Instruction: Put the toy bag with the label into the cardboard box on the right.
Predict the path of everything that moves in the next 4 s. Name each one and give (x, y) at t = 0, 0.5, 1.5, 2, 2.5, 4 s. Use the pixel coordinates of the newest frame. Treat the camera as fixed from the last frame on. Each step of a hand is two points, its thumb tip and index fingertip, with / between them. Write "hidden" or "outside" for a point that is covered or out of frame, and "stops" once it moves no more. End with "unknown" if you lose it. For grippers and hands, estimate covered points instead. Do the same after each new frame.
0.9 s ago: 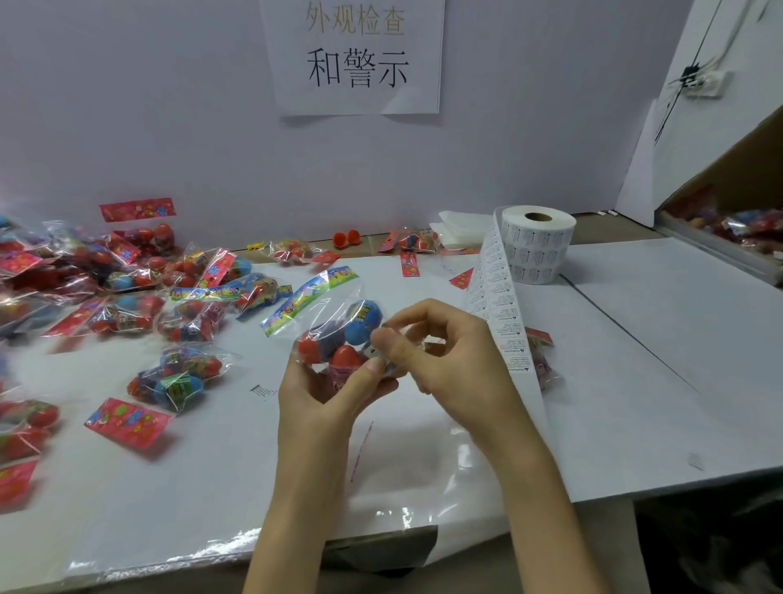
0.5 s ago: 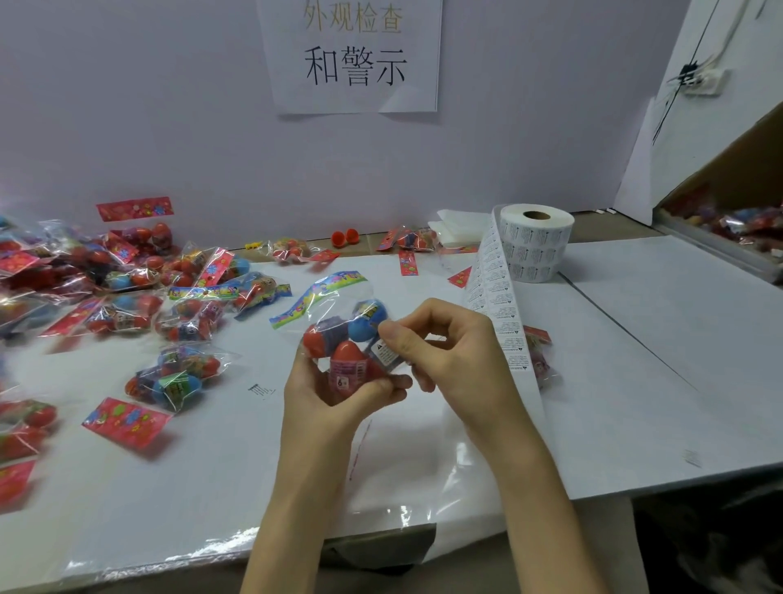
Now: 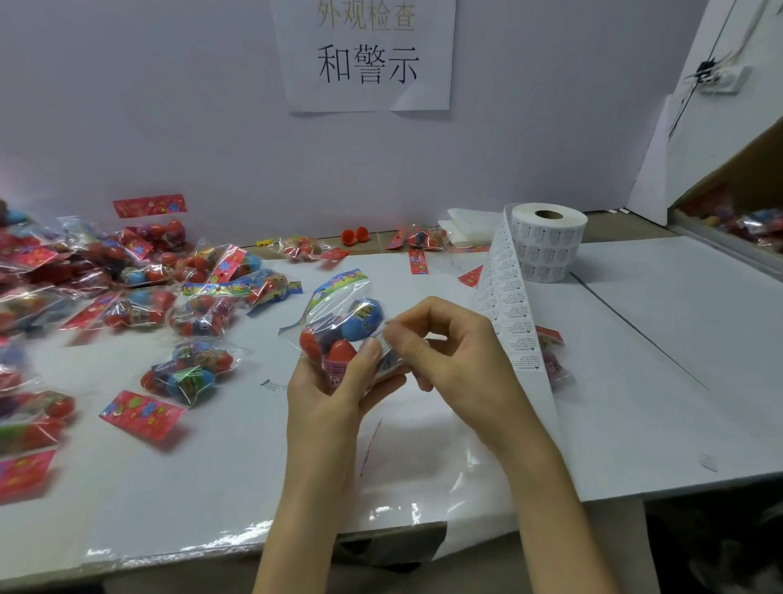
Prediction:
clear bag of red and blue toy eggs with a blue-green header: (344, 333) (347, 330) (370, 345) (412, 361) (731, 196) hidden
left hand: (376, 344)/(357, 310) (386, 346)/(355, 310) (398, 352)/(389, 328) (423, 369)/(418, 340) (385, 353)/(395, 334) (365, 417)/(370, 377)
right hand: (384, 330)/(389, 336) (385, 333)/(394, 336) (427, 352)/(422, 320) (449, 323)/(449, 324) (711, 264)/(709, 247) (416, 428)/(400, 381)

